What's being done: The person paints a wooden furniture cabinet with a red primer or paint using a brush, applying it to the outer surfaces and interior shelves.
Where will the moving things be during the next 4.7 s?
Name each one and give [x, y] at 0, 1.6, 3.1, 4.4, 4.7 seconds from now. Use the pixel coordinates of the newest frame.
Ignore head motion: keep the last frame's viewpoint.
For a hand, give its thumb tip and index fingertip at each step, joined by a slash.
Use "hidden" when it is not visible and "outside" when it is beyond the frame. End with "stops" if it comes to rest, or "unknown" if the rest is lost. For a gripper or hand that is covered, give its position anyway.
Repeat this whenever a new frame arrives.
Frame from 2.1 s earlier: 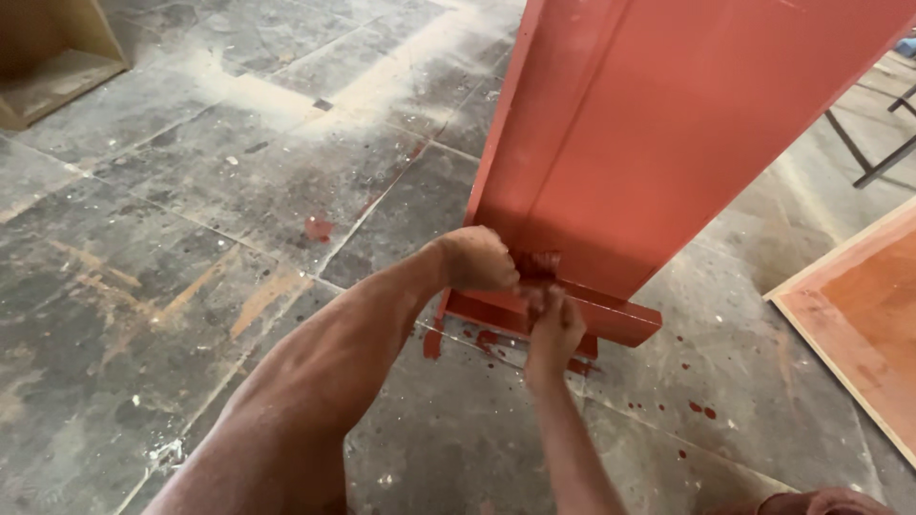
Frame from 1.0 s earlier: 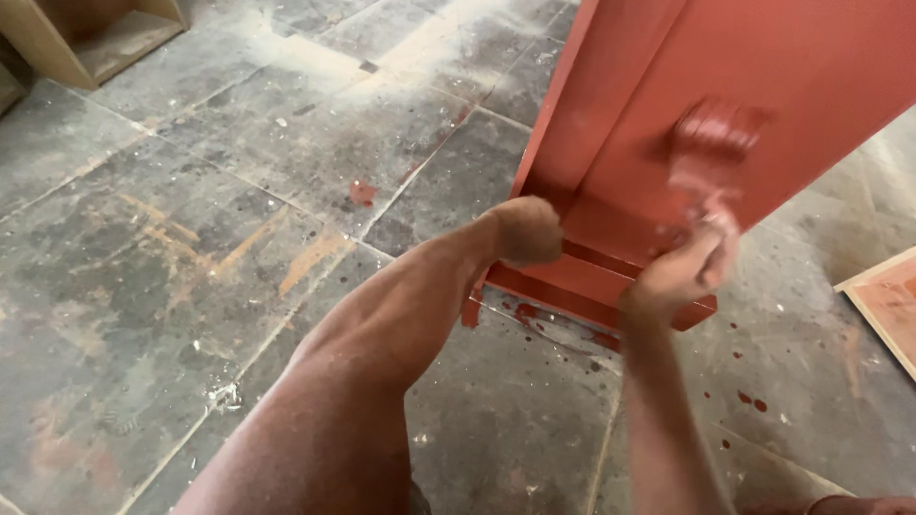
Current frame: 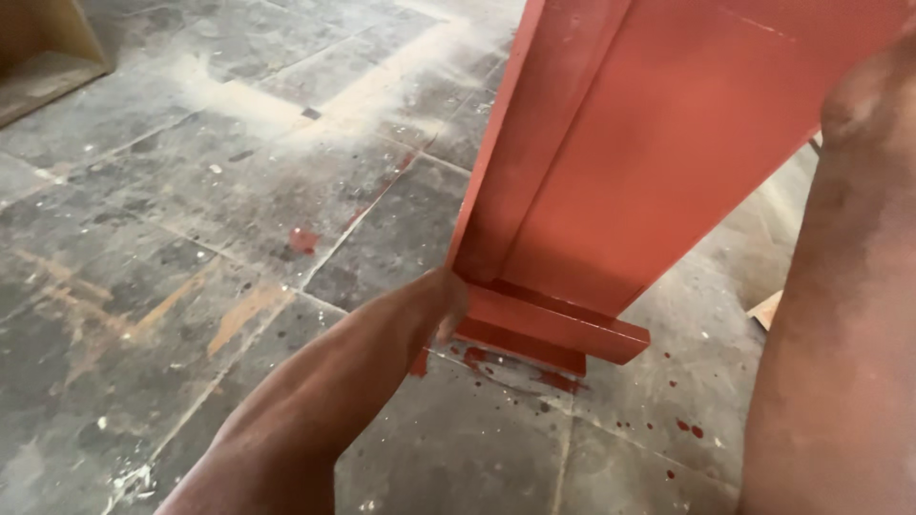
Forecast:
wide paintbrush coated in red paint: hidden [542, 154] [481, 311] [435, 316] [470, 197]
right hand: [854, 94]/[830, 87] [527, 207]/[525, 183] [500, 315]/[489, 313] [452, 313]/[441, 307] [448, 245]/[443, 229]

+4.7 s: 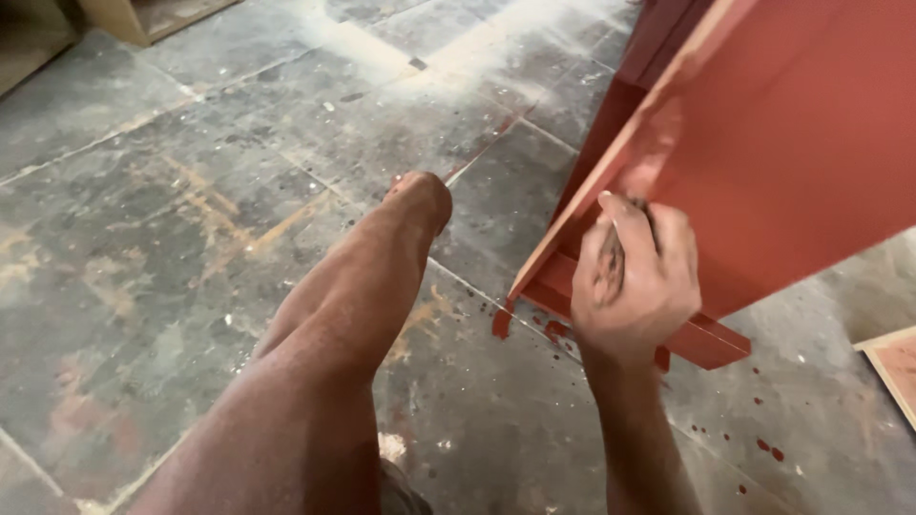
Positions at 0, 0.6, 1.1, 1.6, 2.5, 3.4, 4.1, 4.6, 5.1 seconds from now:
wide paintbrush coated in red paint: [637, 179] [629, 195] [546, 294] [717, 164] [654, 223] outside outside outside outside
right hand: [600, 224]/[600, 207] [611, 233]/[608, 224] [559, 289]/[554, 292] [692, 226]/[690, 210] [642, 270]/[654, 250] outside outside outside outside

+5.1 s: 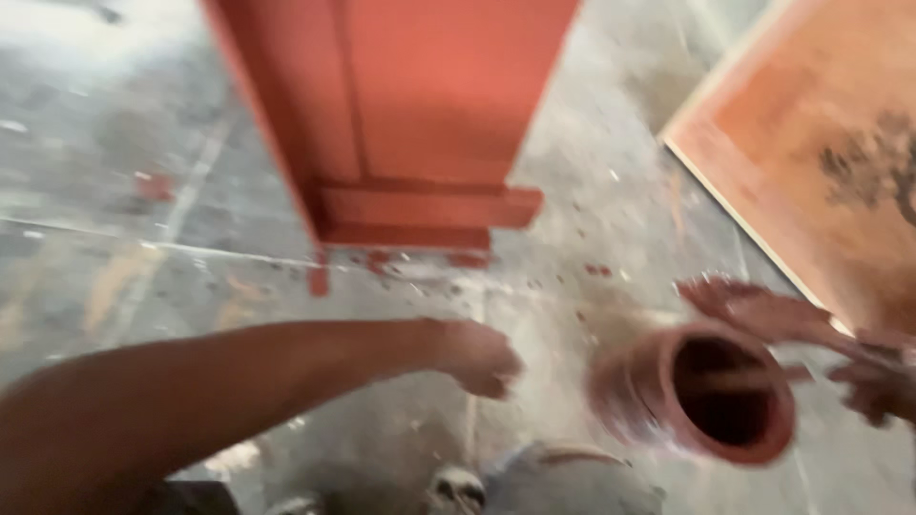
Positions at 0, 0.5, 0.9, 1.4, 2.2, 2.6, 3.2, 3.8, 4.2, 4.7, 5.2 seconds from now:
wide paintbrush coated in red paint: [794, 323] outside hidden outside hidden hidden outside hidden outside outside outside
left hand: [502, 397]/[493, 382] outside unknown
right hand: [850, 344]/[815, 328] outside unknown

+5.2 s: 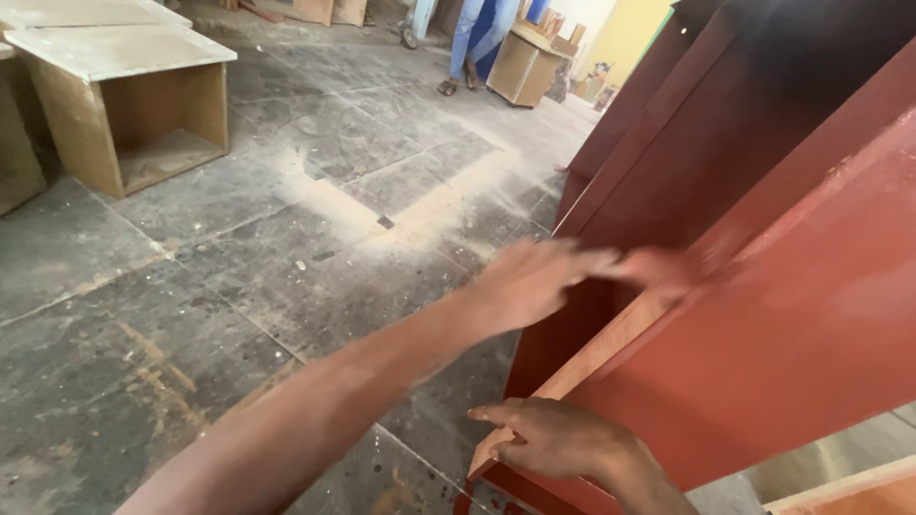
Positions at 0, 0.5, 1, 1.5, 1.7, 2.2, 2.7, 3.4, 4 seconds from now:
wide paintbrush coated in red paint: [641, 269] [679, 172] [461, 399] [508, 388] [530, 383] [631, 236] [440, 420] [456, 409] [493, 335]
left hand: [558, 285]/[613, 248] [600, 183]/[634, 174] [437, 375]/[450, 374] unknown
right hand: [499, 453]/[474, 411] [489, 478]/[464, 432] outside outside outside/[493, 512] outside outside outside outside

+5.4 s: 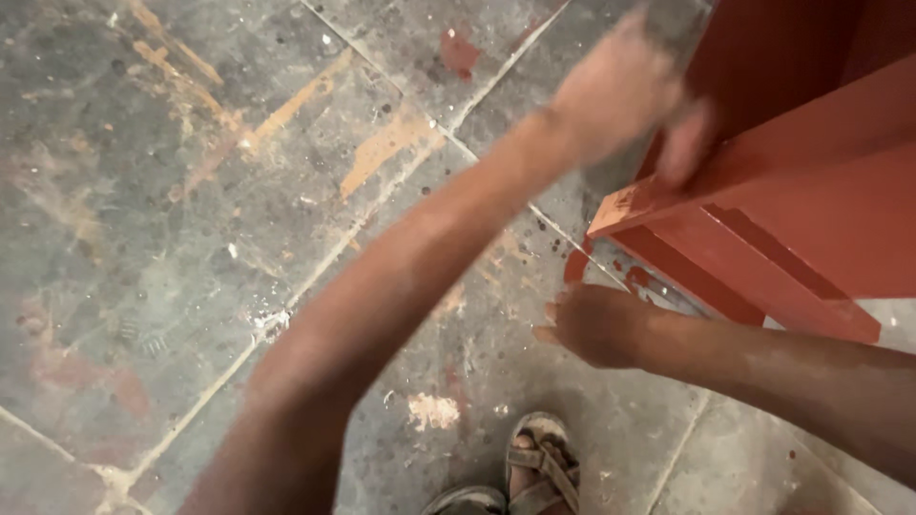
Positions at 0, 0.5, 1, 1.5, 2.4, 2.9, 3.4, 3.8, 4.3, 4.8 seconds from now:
wide paintbrush coated in red paint: [687, 132] [558, 200] [578, 181] [572, 210] [536, 197] [553, 166] [573, 127] [532, 222] [619, 116] [565, 127]
left hand: [639, 111]/[643, 110] [518, 191]/[553, 183] [541, 189]/[537, 174] [543, 211]/[542, 205] [525, 198]/[527, 189] [510, 192]/[510, 188] [538, 151]/[544, 156] [502, 203]/[504, 199] [597, 122]/[590, 120] [538, 137]/[535, 138]
right hand: [574, 341]/[548, 332] [578, 343]/[554, 333] [523, 313]/[528, 302] [523, 309]/[528, 295] [525, 226]/[518, 213] [463, 214]/[448, 203] [563, 343]/[547, 332] [573, 345]/[557, 337] [581, 338]/[565, 329] [600, 331]/[579, 321]

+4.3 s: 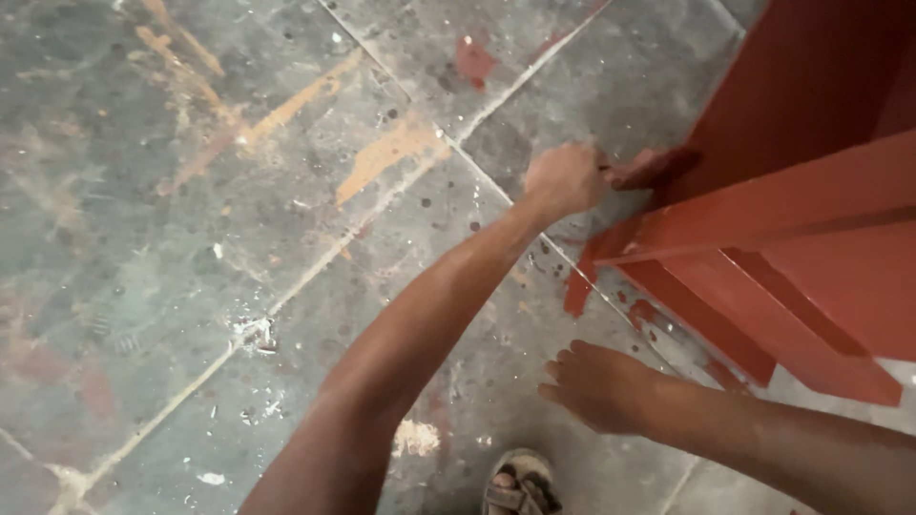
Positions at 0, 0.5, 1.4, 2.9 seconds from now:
wide paintbrush coated in red paint: [637, 170] [579, 178] [568, 196] [811, 121]
left hand: [613, 174]/[605, 170] [550, 187]/[546, 185] [536, 206]/[539, 203] [686, 155]/[725, 130]
right hand: [579, 404]/[562, 392] [600, 400]/[578, 385] [595, 391]/[579, 381] [593, 392]/[591, 388]

